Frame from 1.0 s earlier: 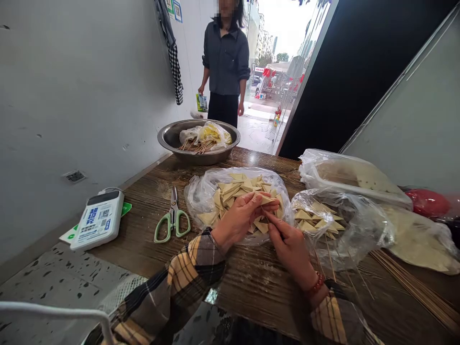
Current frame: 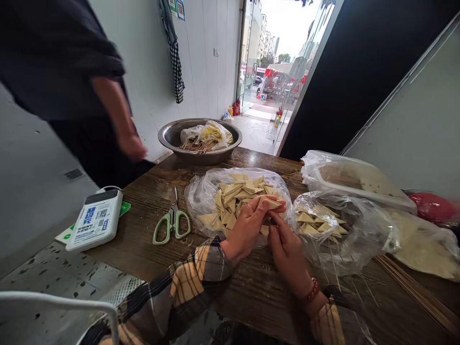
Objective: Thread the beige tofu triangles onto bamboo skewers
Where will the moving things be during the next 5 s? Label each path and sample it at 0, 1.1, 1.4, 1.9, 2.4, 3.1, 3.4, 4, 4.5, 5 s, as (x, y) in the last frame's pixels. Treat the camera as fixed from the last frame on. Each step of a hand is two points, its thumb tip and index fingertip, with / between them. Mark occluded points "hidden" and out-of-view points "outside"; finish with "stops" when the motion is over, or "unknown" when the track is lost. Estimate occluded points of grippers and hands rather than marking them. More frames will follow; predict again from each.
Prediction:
bamboo skewer: (272, 214) (277, 216) (290, 212) (291, 213) (290, 214) (288, 214) (287, 215) (275, 225) (269, 228) (269, 227)
beige tofu triangle: (271, 204) (278, 209) (289, 204) (290, 204) (288, 205) (286, 206) (285, 207) (271, 216) (265, 220) (264, 219)
left hand: (269, 200)/(279, 201) (278, 207)/(287, 208) (260, 191)/(262, 189) (247, 196)/(250, 192) (248, 199)/(244, 193) (253, 196)/(252, 197) (253, 191)/(251, 191) (250, 187)/(251, 185) stops
right hand: (272, 228)/(266, 211) (275, 222)/(269, 223) (291, 217)/(285, 214) (292, 217)/(285, 213) (290, 218)/(283, 215) (289, 218)/(282, 215) (288, 220)/(281, 216) (275, 228)/(269, 228) (270, 231)/(264, 231) (269, 230)/(265, 230)

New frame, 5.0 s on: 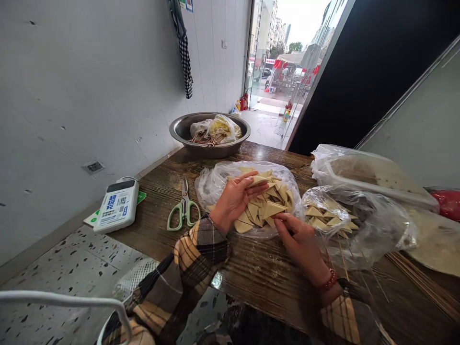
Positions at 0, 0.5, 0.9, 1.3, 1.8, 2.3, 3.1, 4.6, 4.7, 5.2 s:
beige tofu triangle: (259, 180) (260, 181) (263, 182) (263, 182) (260, 181) (258, 180) (265, 183) (267, 185) (267, 185) (270, 187)
left hand: (256, 179)/(259, 173) (258, 180)/(260, 173) (265, 181)/(266, 176) (264, 182)/(267, 181) (259, 180)/(260, 182) (256, 179)/(257, 181) (266, 182)/(265, 182) (269, 183)/(273, 182) (270, 184)/(274, 182) (271, 185)/(276, 186)

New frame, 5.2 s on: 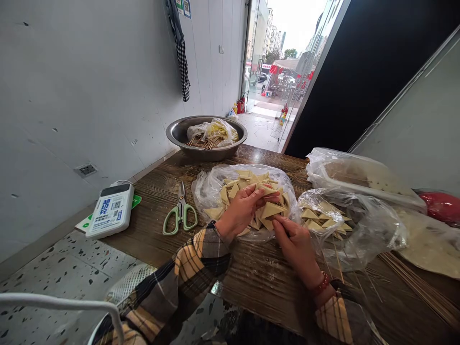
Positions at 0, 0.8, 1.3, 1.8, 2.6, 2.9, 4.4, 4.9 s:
bamboo skewer: (275, 219) (273, 219) (273, 218) (275, 218) (273, 216) (275, 217) (286, 215) (286, 215)
beige tofu triangle: (271, 210) (269, 211) (270, 209) (272, 208) (269, 203) (273, 208) (284, 206) (283, 205)
beige tofu triangle: (267, 191) (265, 191) (266, 194) (268, 196) (266, 192) (270, 197) (279, 193) (278, 194)
left hand: (268, 188)/(273, 189) (262, 185)/(268, 187) (266, 187)/(272, 191) (267, 187)/(274, 189) (269, 188)/(276, 191) (274, 192)/(280, 195) (257, 185)/(250, 182) (264, 184)/(255, 183)
right hand: (275, 222)/(268, 219) (274, 223)/(267, 218) (274, 222)/(267, 217) (276, 220)/(269, 219) (274, 219)/(267, 220) (276, 218)/(269, 223) (287, 217)/(279, 214) (285, 217)/(278, 215)

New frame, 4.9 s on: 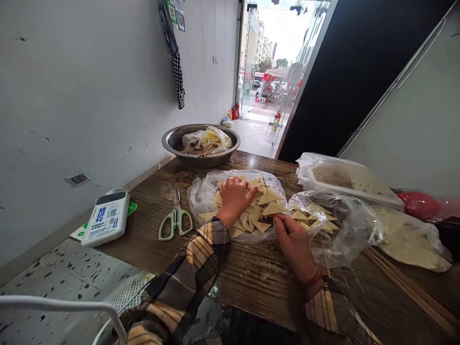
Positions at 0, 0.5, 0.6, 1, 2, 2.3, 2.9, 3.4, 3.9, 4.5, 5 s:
bamboo skewer: (276, 217) (274, 215) (277, 214) (271, 221) (265, 226) stops
beige tofu triangle: (273, 208) (271, 207) (276, 206) (268, 213) (261, 219) stops
beige tofu triangle: (269, 197) (268, 196) (271, 194) (263, 202) (256, 208) stops
beige tofu triangle: hidden (258, 181) (256, 183) (247, 180) (241, 183) (242, 183) (243, 183) (244, 183) (248, 184) (251, 186) (251, 188)
left hand: (257, 188)/(248, 187) (261, 189)/(260, 188) (260, 185)/(257, 186) (249, 181)/(248, 176) (242, 178)/(242, 176) (243, 180)/(243, 177) (243, 180)/(244, 178) (244, 181)/(245, 177) (249, 183)/(249, 178) (253, 184)/(252, 180) (249, 182)/(256, 182)
right hand: (276, 219)/(270, 217) (276, 217)/(268, 216) (278, 216)/(270, 215) (273, 223)/(266, 223) (266, 228)/(260, 229) stops

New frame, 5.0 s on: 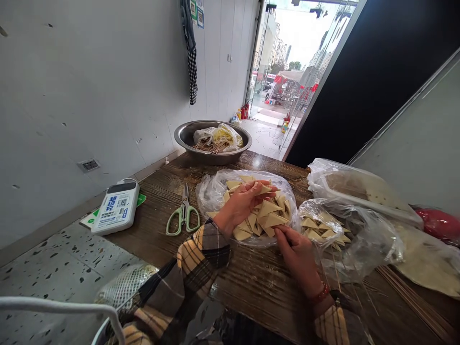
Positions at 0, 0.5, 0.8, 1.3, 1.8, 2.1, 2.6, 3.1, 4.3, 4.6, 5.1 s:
bamboo skewer: (277, 228) (276, 228) (276, 228) (277, 226) (277, 226) (277, 226) (272, 222) (273, 222) (417, 274) (390, 270) (380, 278)
beige tofu triangle: (274, 220) (274, 220) (274, 220) (275, 218) (274, 218) (275, 218) (270, 213) (271, 213) (413, 256) (382, 256) (370, 265)
beige tofu triangle: (269, 209) (269, 209) (270, 208) (270, 206) (268, 206) (269, 206) (264, 201) (266, 201) (401, 233) (361, 237) (349, 243)
beige tofu triangle: (264, 190) (267, 191) (268, 192) (271, 193) (267, 194) (268, 194) (265, 190) (266, 190) (398, 216) (354, 225) (343, 232)
clear plastic bag of tofu skewers: (346, 238) (346, 238) (346, 238) (346, 238) (346, 238) (346, 238) (346, 238) (346, 238) (346, 238) (358, 238) (376, 262)
left hand: (264, 183)/(270, 184) (266, 183)/(271, 187) (267, 185)/(273, 190) (271, 187)/(276, 191) (266, 184)/(275, 189) (269, 187)/(277, 191) (267, 185)/(273, 188) (268, 186)/(276, 189) (302, 211)/(301, 205) (334, 240)/(336, 220) (336, 232)/(321, 205)
right hand: (278, 231)/(271, 232) (278, 231)/(271, 232) (278, 230)/(271, 232) (277, 227)/(271, 231) (277, 228)/(272, 232) (278, 227)/(271, 230) (274, 230)/(268, 225) (277, 228)/(269, 222) (415, 284)/(391, 263) (395, 283)/(372, 266) (386, 291)/(361, 273)

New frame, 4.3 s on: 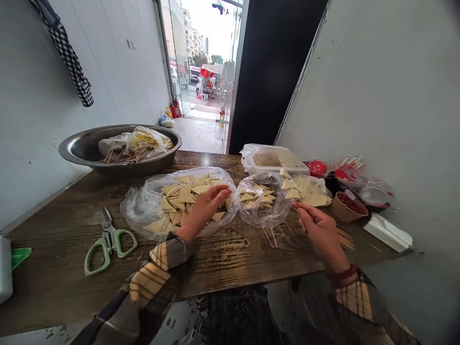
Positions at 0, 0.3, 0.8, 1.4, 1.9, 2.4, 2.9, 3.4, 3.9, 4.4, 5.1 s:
bamboo skewer: (297, 204) (289, 209) (284, 216) (263, 226) (264, 256) (262, 247) (267, 241) (254, 223) stops
beige tofu triangle: (293, 195) (284, 202) (278, 211) (258, 217) (255, 235) (259, 228) (262, 224) (253, 209) stops
beige tofu triangle: (289, 184) (274, 196) (268, 203) hidden hidden hidden hidden (253, 201) stops
beige tofu triangle: (285, 174) (269, 190) (263, 197) hidden hidden hidden hidden (254, 194) stops
clear plastic bag of tofu skewers: (263, 198) (271, 197) (278, 208) (282, 218) (264, 222) (276, 213) (282, 211) (275, 200) (273, 193) (280, 200) (271, 201)
left hand: (230, 193)/(231, 189) (260, 206)/(258, 191) (251, 199)/(244, 184) (273, 204)/(258, 174) (228, 218)/(223, 205) (256, 217)/(251, 186) (262, 198)/(261, 203) (251, 166)/(248, 170) (248, 165)/(245, 166) (238, 183)/(237, 171) (246, 214)/(249, 201)
right hand: (297, 210)/(289, 205) (292, 215)/(284, 212) (289, 223)/(279, 219) (266, 234)/(260, 232) (270, 203)/(273, 181) (287, 176)/(282, 179) (301, 179)/(295, 170) (296, 186)/(292, 176) (294, 169)/(292, 158) (306, 199)/(301, 180) (282, 228)/(280, 217)

